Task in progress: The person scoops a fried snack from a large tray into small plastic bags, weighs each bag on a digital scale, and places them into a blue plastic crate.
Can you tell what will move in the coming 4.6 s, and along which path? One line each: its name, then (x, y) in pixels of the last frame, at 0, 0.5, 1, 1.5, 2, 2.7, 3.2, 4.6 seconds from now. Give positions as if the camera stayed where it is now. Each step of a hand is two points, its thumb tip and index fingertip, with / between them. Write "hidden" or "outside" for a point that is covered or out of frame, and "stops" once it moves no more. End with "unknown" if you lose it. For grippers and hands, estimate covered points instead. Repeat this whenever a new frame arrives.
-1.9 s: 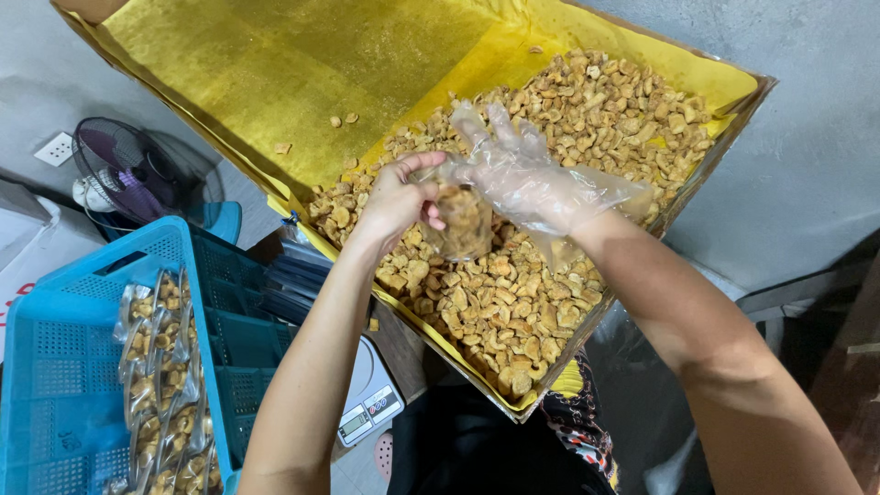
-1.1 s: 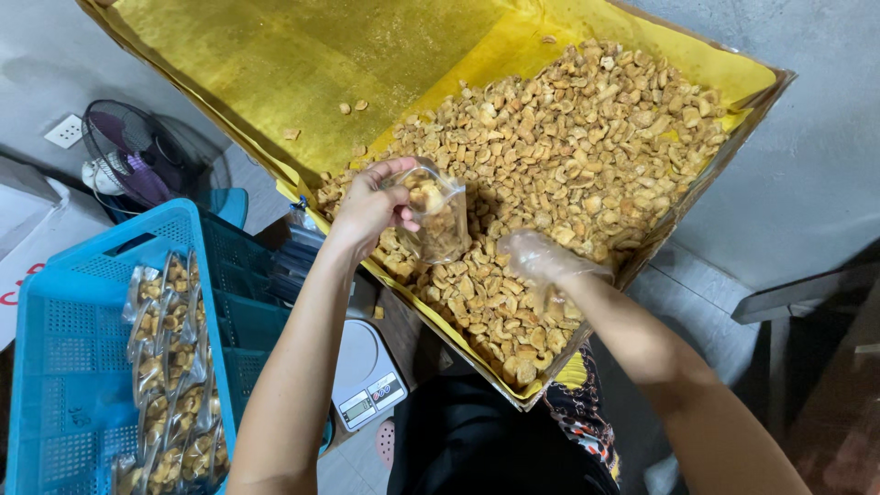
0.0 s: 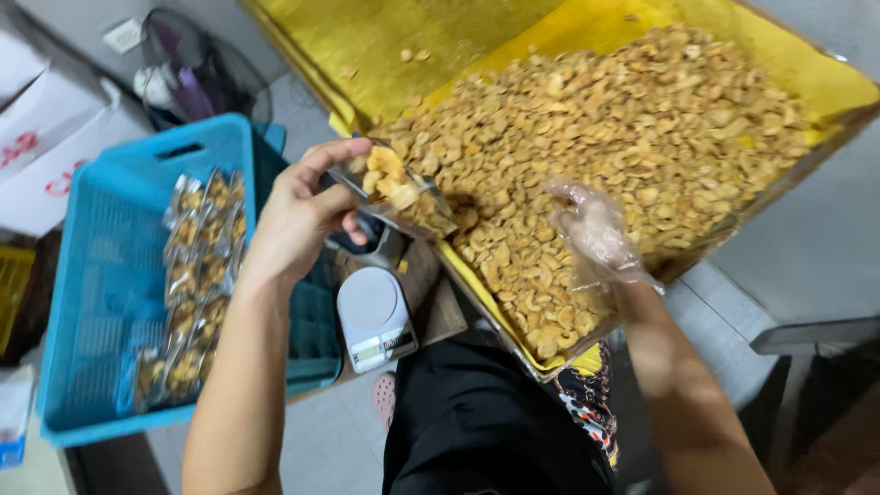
clear plastic snack pouch: (399, 193) (349, 281) (342, 278) (338, 280) (338, 280) (369, 220) (451, 153) (436, 155)
left hand: (355, 195)/(367, 149) (326, 286)/(322, 258) (324, 289)/(310, 270) (347, 433)/(329, 435) (342, 310)/(304, 288) (326, 197)/(305, 209) (432, 133)/(420, 108) (436, 139)/(398, 104)
right hand: (555, 216)/(550, 192) (537, 221)/(532, 210) (540, 221)/(534, 210) (539, 223)/(533, 210) (540, 229)/(533, 216) (491, 242)/(485, 227) (495, 196)/(470, 182) (481, 212)/(459, 195)

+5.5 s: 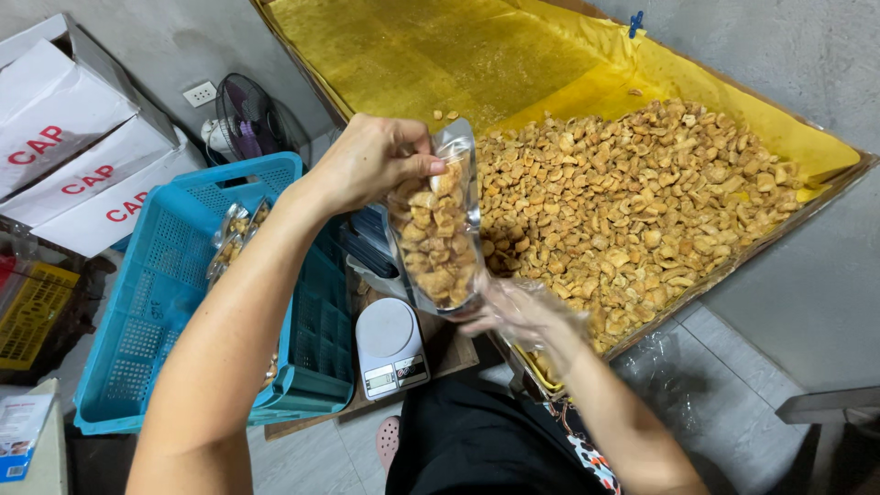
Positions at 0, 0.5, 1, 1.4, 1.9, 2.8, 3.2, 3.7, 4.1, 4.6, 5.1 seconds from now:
clear plastic snack pouch: (437, 223) (473, 388) (475, 399) (481, 400) (481, 394) (143, 248) (168, 296) (231, 334) (215, 341) (193, 332) (193, 332)
left hand: (447, 170)/(423, 167) (465, 314)/(459, 307) (466, 321)/(459, 313) (463, 325)/(458, 321) (431, 325)/(415, 321) (124, 247)/(119, 216) (152, 300)/(151, 282) (215, 351)/(218, 326) (216, 340)/(201, 327) (412, 214)/(415, 177) (569, 291)/(596, 258)
right hand: (488, 275)/(464, 274) (485, 318)/(490, 310) (488, 312)/(479, 315) (497, 311)/(493, 313) (499, 309)/(496, 315) (157, 204)/(132, 205) (170, 265)/(150, 270) (263, 339)/(227, 316) (219, 288)/(198, 285) (374, 200)/(369, 170) (499, 227)/(514, 189)

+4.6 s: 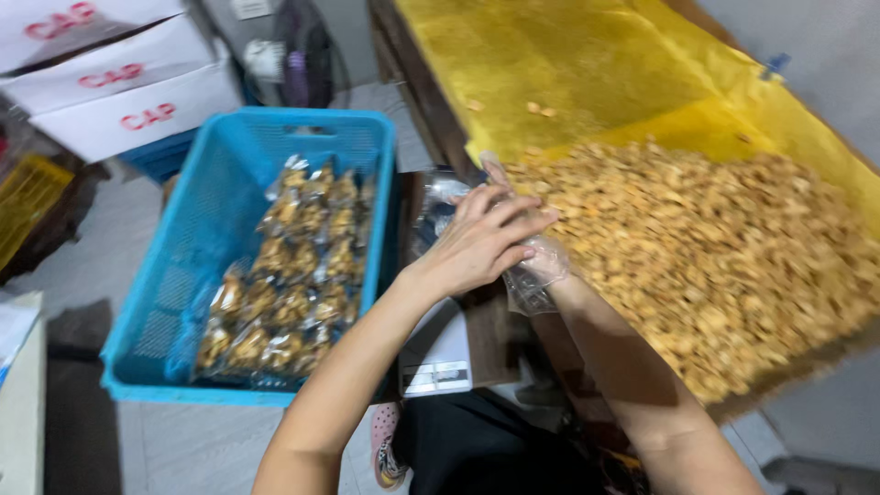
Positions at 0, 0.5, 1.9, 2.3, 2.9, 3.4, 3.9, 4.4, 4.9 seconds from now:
clear plastic snack pouch: hidden hidden (514, 189) (604, 247) (617, 245) (612, 244) (613, 246) (620, 245) (619, 260)
left hand: (527, 249)/(545, 211) (661, 359)/(704, 335) (545, 238)/(542, 232) (600, 296)/(599, 298) (608, 293)/(616, 291) (610, 300)/(632, 283) (594, 296)/(638, 262) (610, 300)/(620, 258) (550, 233)/(547, 234)
right hand: (474, 215)/(470, 177) (592, 268)/(615, 230) (639, 286)/(638, 269) (636, 290)/(620, 291) (628, 292)/(618, 298) (636, 289)/(624, 297) (629, 292)/(622, 291) (633, 290)/(636, 287) (686, 291)/(674, 279)

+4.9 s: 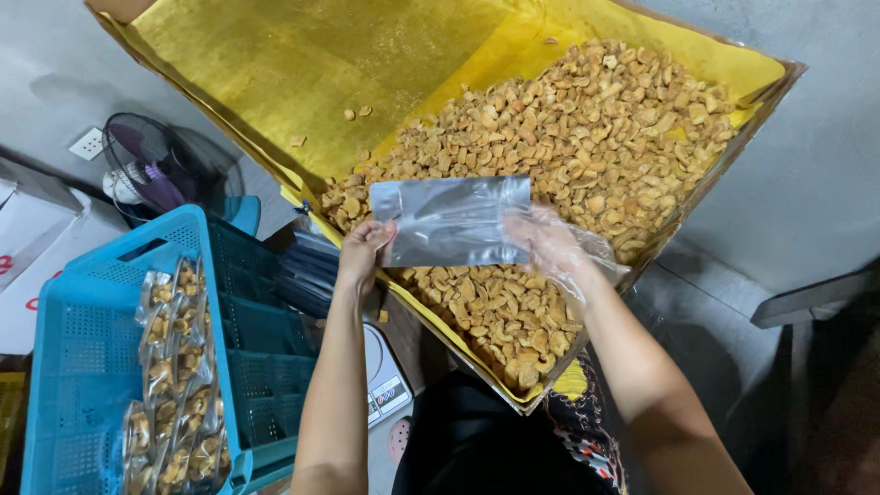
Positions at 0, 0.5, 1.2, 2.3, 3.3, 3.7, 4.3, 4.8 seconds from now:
clear plastic snack pouch: (451, 221) (461, 223) (479, 218) (394, 192) (403, 217) (415, 215) (490, 242) (491, 232)
handful of fried snack pieces: hidden hidden hidden hidden hidden (495, 241) (503, 171) (490, 218)
left hand: (390, 226)/(390, 227) (406, 223)/(412, 229) (408, 225)/(411, 235) (374, 222)/(396, 166) (376, 232)/(396, 167) (389, 226)/(409, 161) (497, 220)/(496, 191) (491, 221)/(476, 177)
right hand: (501, 225)/(501, 215) (496, 222)/(490, 223) (531, 215)/(530, 214) (471, 337)/(457, 263) (492, 308)/(474, 280) (478, 250)/(476, 228) (516, 117)/(512, 99) (483, 137)/(503, 125)

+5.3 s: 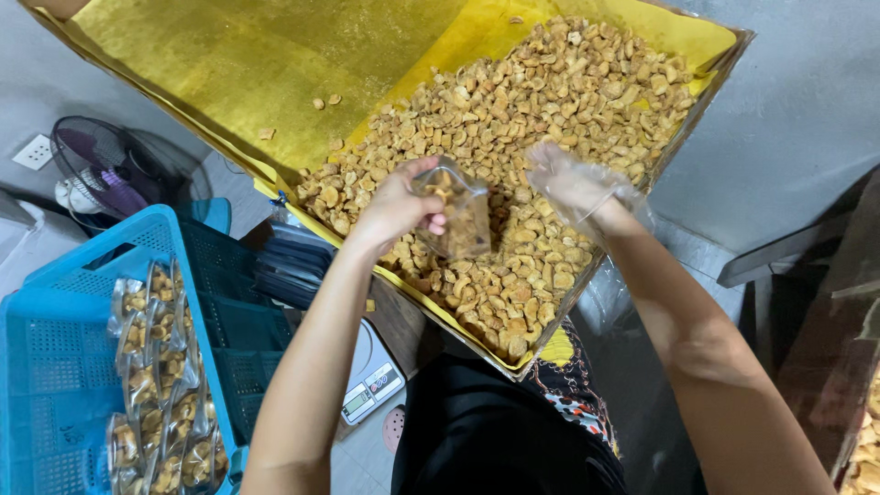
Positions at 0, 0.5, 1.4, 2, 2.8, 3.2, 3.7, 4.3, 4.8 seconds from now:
clear plastic snack pouch: (454, 213) (431, 214) (441, 217) (452, 203) (450, 207) (438, 205) (422, 204) (440, 211) (463, 206)
handful of fried snack pieces: hidden hidden (514, 207) (456, 131) (443, 185) hidden hidden hidden hidden
left hand: (444, 209)/(439, 165) (414, 213)/(409, 166) (425, 218)/(423, 169) (446, 196)/(440, 150) (427, 184)/(432, 151) (412, 188)/(419, 154) (400, 191)/(404, 155) (421, 200)/(425, 158) (441, 190)/(446, 154)
right hand: (520, 164)/(530, 145) (510, 298)/(510, 237) (493, 181)/(500, 169) (449, 90)/(433, 94) (447, 159)/(413, 136) (457, 166)/(447, 143) (504, 320)/(481, 280) (507, 233)/(495, 216) (462, 165)/(435, 138)

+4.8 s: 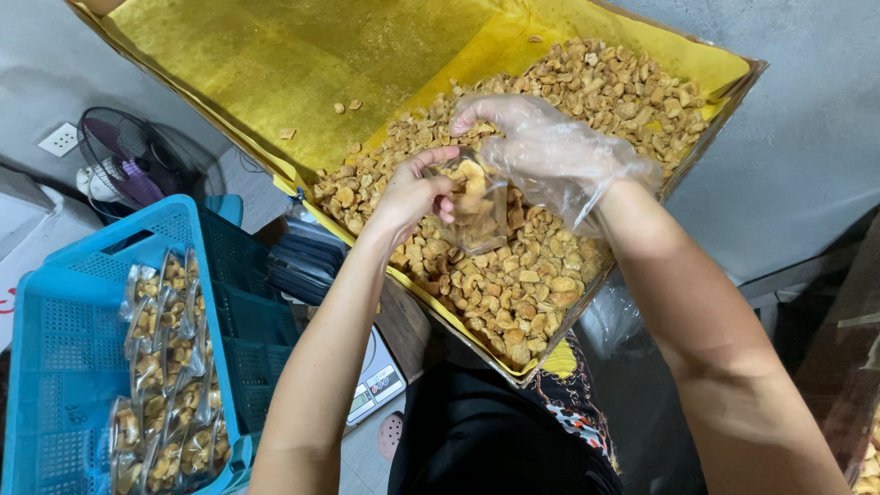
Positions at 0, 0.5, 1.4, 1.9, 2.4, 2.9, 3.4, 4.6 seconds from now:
clear plastic snack pouch: (473, 203) (468, 214) (432, 212) (465, 210) (464, 215) (362, 219) (318, 324) (308, 325)
left hand: (452, 187)/(458, 152) (447, 188)/(456, 154) (405, 194)/(413, 157) (444, 193)/(449, 163) (445, 198)/(453, 163) (315, 215)/(327, 176) (290, 331)/(287, 307) (234, 345)/(222, 336)
right hand: (476, 161)/(451, 135) (524, 194)/(465, 185) (501, 244)/(500, 247) (452, 157)/(441, 129) (506, 204)/(462, 197) (510, 220)/(499, 186) (506, 233)/(498, 217) (498, 229)/(503, 217)

